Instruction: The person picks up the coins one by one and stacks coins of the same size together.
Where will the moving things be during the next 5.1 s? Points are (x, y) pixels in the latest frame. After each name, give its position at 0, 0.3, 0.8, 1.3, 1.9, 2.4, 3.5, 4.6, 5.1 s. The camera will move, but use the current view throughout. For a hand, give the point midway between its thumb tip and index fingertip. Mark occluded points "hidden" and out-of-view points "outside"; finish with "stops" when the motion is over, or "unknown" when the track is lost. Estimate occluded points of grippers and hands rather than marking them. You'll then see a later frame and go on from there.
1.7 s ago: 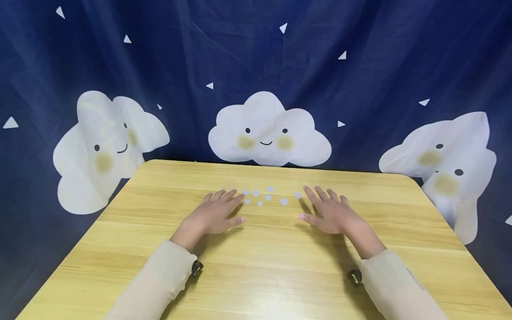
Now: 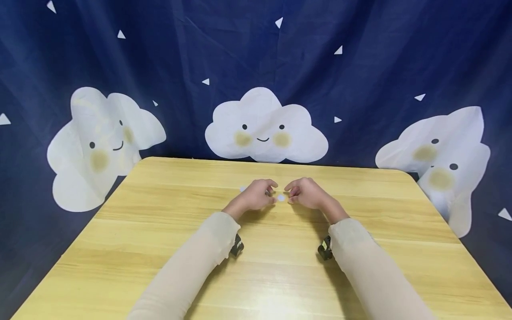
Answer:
large silver coin: (281, 198) (281, 198) (281, 198) (281, 198) (281, 201) (280, 205) (279, 222) (278, 230) (277, 230)
left hand: (276, 194) (277, 196) (277, 200) (278, 200) (278, 201) (277, 207) (274, 225) (272, 232) (273, 232)
right hand: (285, 196) (283, 197) (283, 199) (283, 199) (283, 201) (283, 206) (282, 224) (280, 232) (281, 232)

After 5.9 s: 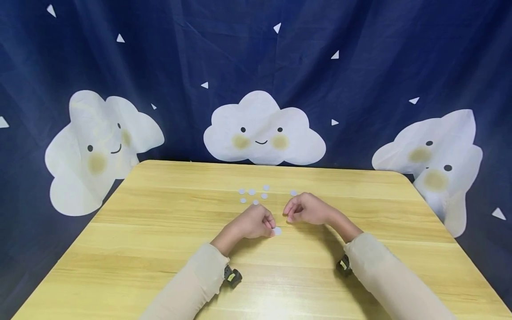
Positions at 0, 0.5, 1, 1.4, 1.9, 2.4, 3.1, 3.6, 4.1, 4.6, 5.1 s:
large silver coin: (294, 193) (294, 193) (294, 192) (293, 192) (292, 192) (287, 195) (283, 208) (285, 214) (284, 222) (281, 228) (279, 230)
right hand: (285, 219) (292, 198) (294, 194) (293, 195) (293, 194) (289, 194) (285, 206) (285, 213) (284, 220) (282, 227) (279, 228)

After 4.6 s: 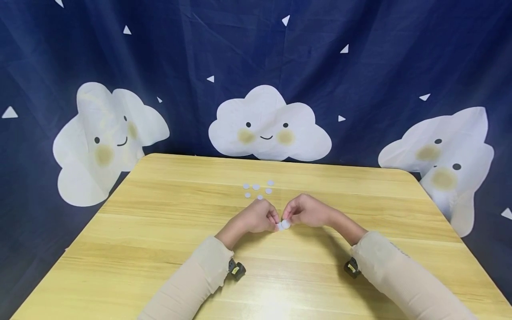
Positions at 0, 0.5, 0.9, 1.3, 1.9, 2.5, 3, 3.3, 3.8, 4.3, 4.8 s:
left hand: (276, 229) (276, 229) (276, 229) (276, 229) (275, 229) (275, 229) (275, 229) (275, 229) (275, 228) (261, 201) (251, 183)

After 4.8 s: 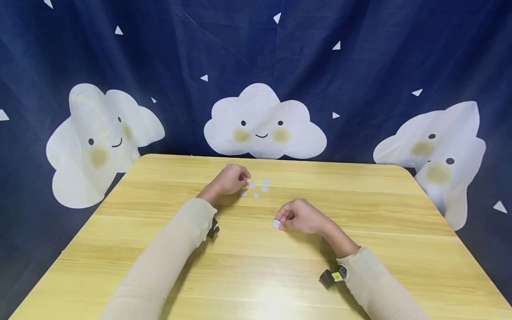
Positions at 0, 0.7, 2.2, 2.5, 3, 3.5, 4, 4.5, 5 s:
large silver coin: (252, 185) (252, 185) (253, 184) (253, 182) (253, 180) (254, 183) (255, 192) (258, 205) (262, 216)
left hand: (247, 181) (249, 184) (249, 185) (251, 181) (249, 178) (251, 181) (251, 191) (255, 204) (259, 214)

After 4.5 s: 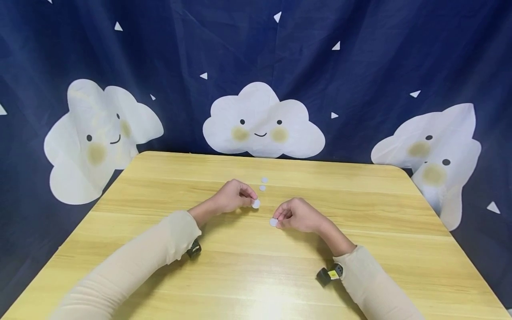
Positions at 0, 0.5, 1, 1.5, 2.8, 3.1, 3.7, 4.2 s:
large silver coin: (256, 204) (261, 214) (267, 219) (272, 221) stops
left hand: (253, 203) (257, 213) (263, 218) (267, 221) (267, 226) stops

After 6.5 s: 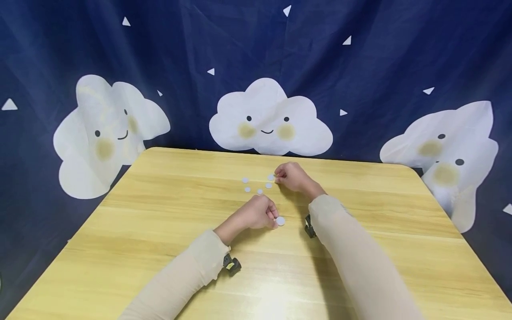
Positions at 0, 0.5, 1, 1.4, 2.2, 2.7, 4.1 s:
large silver coin: (271, 178) (271, 178) (271, 178) (270, 179) (274, 179) (277, 182) (287, 212)
right hand: (274, 178) (272, 177) (270, 177) (270, 179) (275, 178) (278, 180) (288, 211)

